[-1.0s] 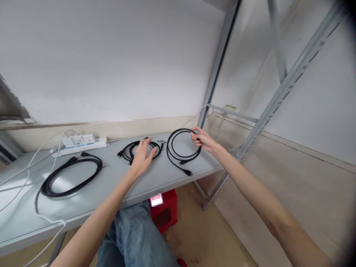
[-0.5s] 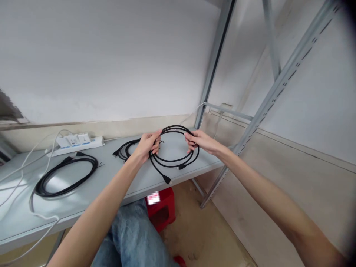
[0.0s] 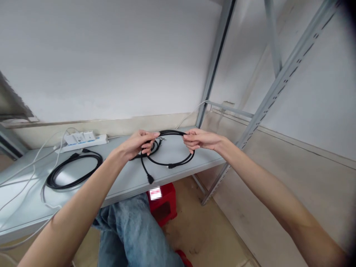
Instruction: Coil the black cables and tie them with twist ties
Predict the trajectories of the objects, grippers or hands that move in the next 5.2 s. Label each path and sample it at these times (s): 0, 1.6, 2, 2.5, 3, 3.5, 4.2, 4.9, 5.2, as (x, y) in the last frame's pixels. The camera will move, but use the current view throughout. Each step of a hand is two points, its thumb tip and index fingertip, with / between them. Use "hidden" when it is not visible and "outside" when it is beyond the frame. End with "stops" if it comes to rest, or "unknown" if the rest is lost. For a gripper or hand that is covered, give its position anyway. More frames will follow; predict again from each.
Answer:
thin black coiled cable: (170, 149) (183, 139) (182, 141) (182, 142) (181, 141) (181, 144) (181, 140) stops
thick black coiled cable: (75, 170) (75, 170) (75, 170) (75, 170) (75, 170) (75, 170) (75, 170) (76, 165) (93, 143)
left hand: (163, 135)/(148, 144) (177, 146)/(176, 141) (176, 145)/(173, 138) (176, 146)/(176, 142) (174, 149)/(180, 145) (178, 149)/(179, 144) (170, 148)/(178, 139) (91, 166)/(92, 169) (103, 146)/(104, 147)
right hand: (181, 139)/(193, 144) (190, 138)/(189, 135) (192, 136)/(190, 132) (191, 136)/(188, 132) (190, 135)/(189, 131) (192, 138)/(190, 140) (190, 133)/(188, 135) (179, 133)/(178, 133) (118, 125)/(118, 137)

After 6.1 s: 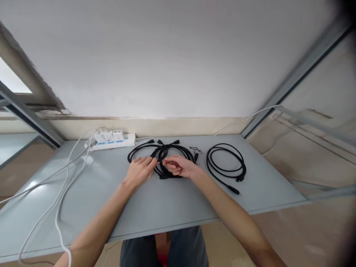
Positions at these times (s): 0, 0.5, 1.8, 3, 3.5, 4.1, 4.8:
thick black coiled cable: (146, 154) (144, 156) (143, 155) (142, 156) (146, 155) (148, 162) (124, 167)
black twist tie: (161, 161) (158, 157) (158, 157) (158, 157) (166, 159) (185, 175) (204, 142)
left hand: (157, 162)/(154, 166) (150, 159)/(148, 165) (150, 160)/(148, 165) (151, 161)/(147, 165) (152, 163)/(148, 167) (153, 184)/(144, 183) (131, 179)/(120, 185)
right hand: (164, 159)/(165, 164) (163, 162)/(163, 166) (161, 149)/(159, 162) (161, 160)/(163, 162) (165, 162)/(171, 167) (189, 180)/(191, 182) (204, 145)/(205, 152)

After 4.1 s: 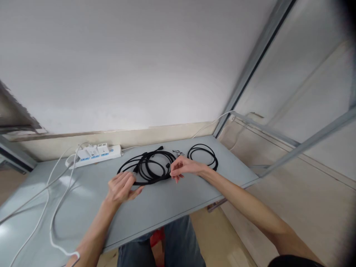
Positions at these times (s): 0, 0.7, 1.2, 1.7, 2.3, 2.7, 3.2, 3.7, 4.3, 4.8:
thin black coiled cable: (202, 157) (202, 157) (202, 157) (202, 157) (202, 157) (202, 157) (203, 159) (208, 156) (208, 152) (208, 152)
thick black coiled cable: (136, 169) (113, 179) (113, 179) (137, 172) (170, 162) (200, 176) (246, 184) (265, 202) (247, 211) (194, 186)
black twist tie: (169, 175) (183, 146) (181, 152) hidden hidden hidden hidden hidden hidden hidden
left hand: (143, 187)/(134, 188) (121, 188)/(110, 196) (121, 194)/(113, 199) unknown
right hand: (171, 177)/(174, 179) (183, 148)/(184, 153) (183, 153)/(182, 153) (156, 179)/(155, 164) (185, 152)/(184, 166) (212, 165)/(208, 171) (263, 172)/(259, 178) (288, 189)/(282, 198) (253, 182)/(248, 184) (197, 172)/(205, 174)

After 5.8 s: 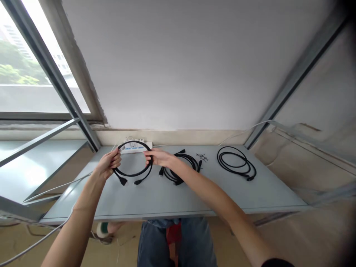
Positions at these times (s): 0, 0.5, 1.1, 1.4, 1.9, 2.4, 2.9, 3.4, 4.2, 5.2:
thick black coiled cable: (132, 159) (137, 166) stops
left hand: (121, 148)/(117, 154) (124, 165)/(125, 164) (165, 159)/(166, 154) (168, 160)/(170, 158) (171, 159)/(173, 153) stops
right hand: (139, 154)/(145, 155) (150, 159)/(149, 151) (183, 155)/(183, 155) (186, 160)/(183, 157) (172, 159)/(171, 164) (173, 158)/(174, 163) (174, 159)/(174, 163) (176, 158)/(176, 160) (175, 159)/(175, 164) (175, 161)/(178, 160)

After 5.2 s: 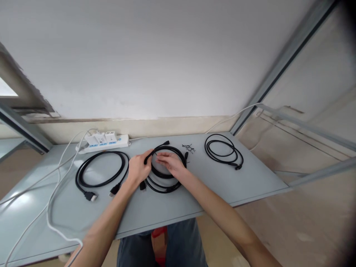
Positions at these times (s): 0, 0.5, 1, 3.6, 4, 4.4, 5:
black coiled HDMI cable: (164, 169) (164, 169) (165, 170) (105, 178) (134, 151) (142, 156) (146, 160)
black twist tie: (156, 155) (154, 155) (154, 154) (184, 142) hidden hidden hidden
black twist tie: hidden hidden hidden hidden (151, 165) (157, 162) (164, 159)
left hand: (150, 157)/(153, 150) (148, 157)/(151, 152) (150, 157)/(152, 153) (107, 166)/(104, 164) (121, 149)/(119, 147) (128, 149)/(132, 146) (161, 167)/(157, 170)
right hand: (155, 157)/(159, 155) (156, 158)/(154, 157) (156, 155)/(153, 155) (182, 144)/(179, 144) (160, 150)/(151, 150) (160, 157)/(165, 165) (162, 159)/(166, 164)

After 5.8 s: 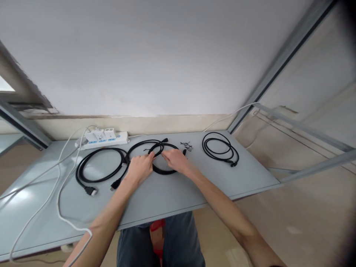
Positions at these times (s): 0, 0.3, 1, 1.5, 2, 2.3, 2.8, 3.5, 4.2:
black coiled HDMI cable: (145, 155) (144, 154) (143, 153) (143, 153) (144, 152) (144, 154) (143, 152) (136, 150) (133, 144)
black twist tie: (160, 154) (160, 152) (157, 154) (158, 152) (155, 154) (157, 154) (156, 152) (193, 136) hidden
left hand: (154, 158)/(152, 159) (154, 158)/(153, 159) (152, 156)/(151, 156) (151, 156)/(151, 157) (151, 156)/(150, 157) (152, 157)/(152, 158) (150, 156)/(151, 156) (145, 151)/(144, 154) (134, 149)/(133, 155)
right hand: (164, 157)/(162, 161) (163, 150)/(163, 159) (156, 152)/(160, 157) (159, 151)/(163, 160) (155, 151)/(158, 159) (154, 161)/(158, 165) (157, 149)/(158, 155) (191, 138)/(193, 143) (162, 179)/(165, 171)

